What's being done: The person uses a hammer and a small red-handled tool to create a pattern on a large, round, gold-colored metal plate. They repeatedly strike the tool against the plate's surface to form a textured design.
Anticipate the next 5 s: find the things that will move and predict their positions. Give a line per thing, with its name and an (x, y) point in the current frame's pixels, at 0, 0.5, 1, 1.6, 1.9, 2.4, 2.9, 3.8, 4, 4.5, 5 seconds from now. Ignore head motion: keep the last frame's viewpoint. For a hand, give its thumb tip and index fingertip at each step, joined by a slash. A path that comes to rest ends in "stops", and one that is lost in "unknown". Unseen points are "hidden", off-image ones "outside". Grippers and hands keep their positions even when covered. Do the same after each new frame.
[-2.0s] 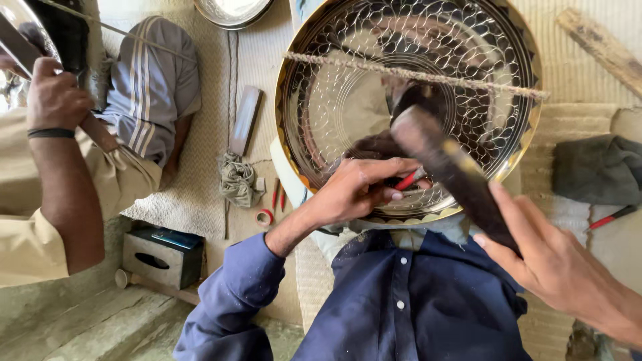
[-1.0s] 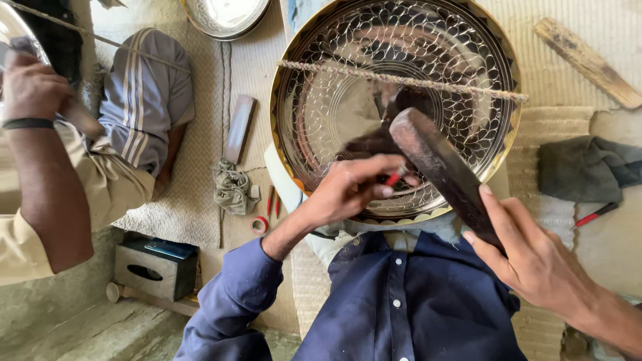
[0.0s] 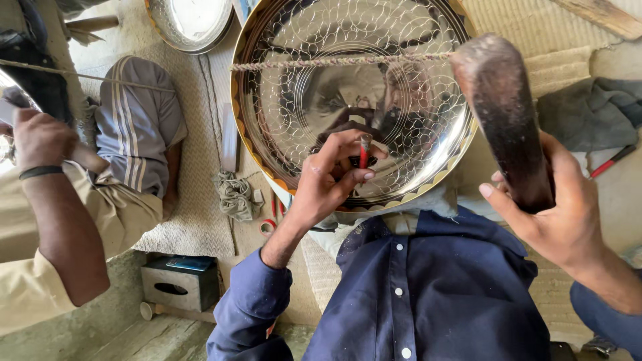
dark wooden mallet: (510, 125) (456, 133) (435, 153) (465, 117) (436, 145) (436, 147) (438, 145) (538, 83) (438, 139) (519, 153) (569, 141)
red-handled punch: (364, 153) (366, 162) (366, 165) (369, 161) (367, 163) (367, 163) (369, 162) (366, 158) (363, 160) (360, 136) (378, 155)
left hand: (367, 173)/(362, 136) (369, 178)/(369, 146) (368, 178)/(369, 144) (368, 178)/(372, 146) (366, 177)/(371, 142) (368, 176)/(374, 145) (365, 179)/(377, 147) (365, 175)/(364, 143) (366, 170)/(362, 146) (367, 160)/(359, 118) (372, 168)/(385, 138)
right hand: (490, 189)/(527, 133) (494, 184)/(492, 141) (494, 171)/(460, 125) (489, 172)/(475, 111) (494, 173)/(461, 123) (490, 171)/(466, 115) (489, 168)/(472, 111) (498, 150)/(520, 105) (500, 164)/(477, 124) (469, 184)/(497, 174) (504, 190)/(567, 161)

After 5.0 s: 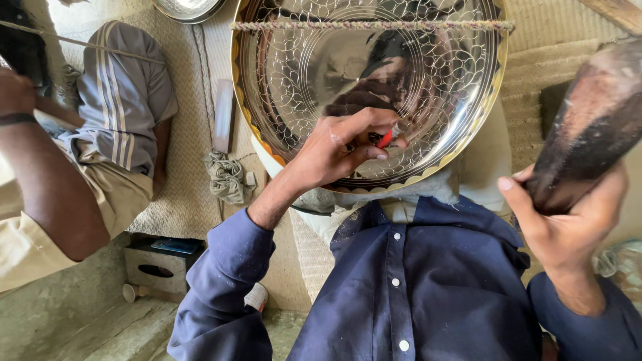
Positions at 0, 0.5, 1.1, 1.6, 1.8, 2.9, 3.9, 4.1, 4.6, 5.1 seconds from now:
dark wooden mallet: (587, 135) (486, 130) (466, 136) (493, 120) (471, 122) (522, 94) (465, 125) (459, 130) (464, 125) (466, 122)
red-handled punch: (387, 137) (391, 139) (389, 141) (390, 137) (391, 136) (393, 139) (386, 138) (385, 141) (381, 136) (373, 123)
left hand: (379, 151)/(396, 119) (380, 151)/(405, 121) (382, 153)/(406, 121) (381, 148)/(401, 115) (376, 149)/(401, 121) (380, 156)/(398, 125) (373, 146)/(398, 121) (375, 152)/(398, 122) (378, 149)/(393, 119) (374, 138)/(383, 110)
right hand: (514, 182)/(582, 155) (510, 174)/(513, 122) (510, 162)/(506, 107) (516, 161)/(508, 103) (509, 160)/(508, 102) (505, 159)/(516, 96) (506, 154)/(492, 98) (507, 156)/(491, 99) (506, 155)/(499, 102) (498, 159)/(505, 112)

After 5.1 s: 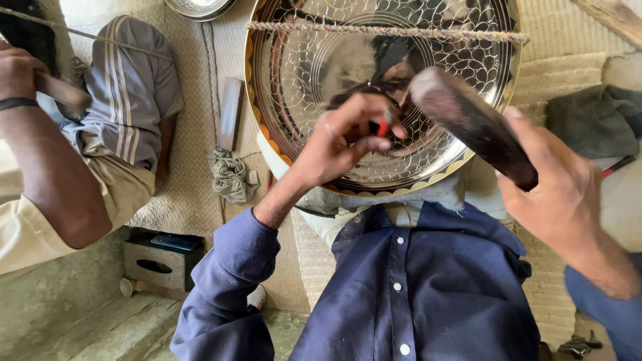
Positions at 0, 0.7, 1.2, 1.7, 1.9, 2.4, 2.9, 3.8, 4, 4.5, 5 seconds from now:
dark wooden mallet: (476, 128) (592, 177) (455, 128) (461, 107) (460, 109) (484, 93) (472, 100) (489, 95) (467, 111) (485, 101) (471, 101)
right hand: (507, 167)/(517, 120) (534, 169)/(585, 144) (502, 146)/(499, 96) (501, 150)/(507, 85) (502, 146)/(508, 82) (503, 142)/(520, 76) (505, 146)/(497, 87) (504, 148)/(510, 80) (512, 141)/(522, 75) stops

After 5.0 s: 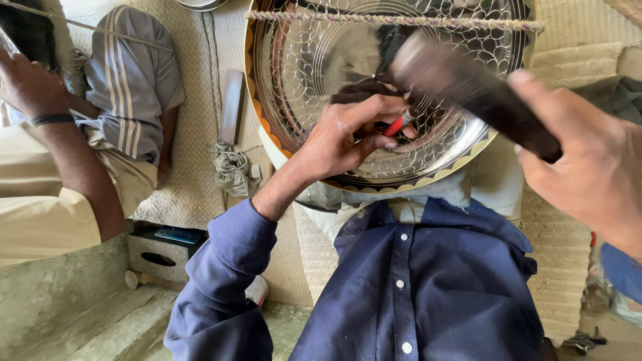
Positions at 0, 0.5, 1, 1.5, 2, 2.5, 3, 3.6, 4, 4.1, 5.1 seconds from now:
dark wooden mallet: (481, 95) (476, 102) (516, 87) (507, 89) (624, 87) (529, 82) (470, 103) (587, 86) (531, 72) (590, 86) (505, 97)
red-handled punch: (397, 124) (393, 117) (398, 122) (388, 103) (394, 123) (397, 118) (390, 122) (397, 119) (399, 119) (401, 118) (395, 116)
left hand: (385, 136)/(410, 104) (392, 133)/(405, 103) (390, 135)/(408, 99) (389, 127)/(394, 89) (389, 137)/(403, 106) (390, 134)/(404, 104) (392, 136)/(403, 101) (394, 137)/(404, 101) (395, 137)/(407, 97) (395, 135)/(407, 97) (387, 129)/(398, 99)
right hand: (520, 140)/(536, 72) (530, 147)/(530, 89) (529, 141)/(531, 84) (525, 142)/(546, 75) (569, 142)/(590, 130) (525, 139)/(543, 85) (528, 140)/(526, 90) (537, 141)/(551, 124) (533, 134)/(553, 113) (538, 136)/(551, 114) (564, 124)/(556, 80)

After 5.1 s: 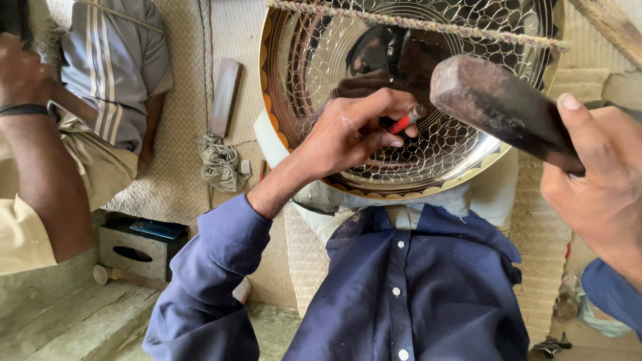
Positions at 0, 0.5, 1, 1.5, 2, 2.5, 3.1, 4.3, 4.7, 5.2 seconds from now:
dark wooden mallet: (512, 112) (548, 94) (485, 118) (493, 114) (563, 95) (503, 103) (583, 98) (502, 138) (573, 177) (570, 171)
red-handled punch: (404, 121) (404, 124) (403, 125) (407, 126) (410, 121) (407, 122) (409, 124) (405, 131) (401, 138) (408, 147)
left hand: (393, 135)/(410, 105) (397, 136)/(413, 105) (399, 137)/(416, 102) (397, 138)/(421, 107) (396, 134)/(422, 103) (400, 138)/(417, 108) (399, 137)/(420, 106) (396, 146)/(417, 120) (400, 160)/(413, 116) (400, 168)/(417, 126)
right hand: (562, 144)/(568, 101) (554, 150)/(573, 115) (536, 152)/(545, 90) (532, 156)/(552, 93) (534, 154)/(553, 88) (535, 153)/(549, 91) (529, 154)/(553, 123) (543, 176)/(567, 124) (501, 195)/(543, 181) (517, 236)/(545, 191)

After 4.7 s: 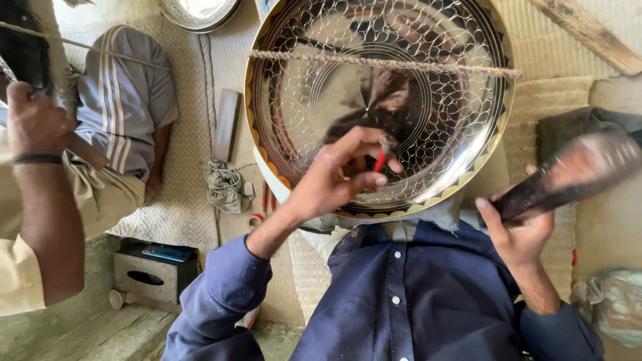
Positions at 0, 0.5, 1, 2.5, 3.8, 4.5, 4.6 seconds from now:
dark wooden mallet: (557, 183) (545, 179) (588, 189) (505, 156) (439, 168) (441, 177) (502, 165)
red-handled punch: (381, 158) (389, 166) (390, 172) (399, 177) (392, 182) (392, 186) (396, 181)
left hand: (383, 178)/(390, 138) (384, 186)/(395, 147) (385, 190)/(398, 150) (391, 194)/(412, 155) (388, 197)/(410, 161) stops
right hand: (491, 204)/(529, 188) (501, 245)/(525, 199) (546, 246)/(555, 203) (486, 220)/(505, 156) (480, 220)/(501, 156) (484, 239)/(497, 181) (481, 236)/(504, 172)

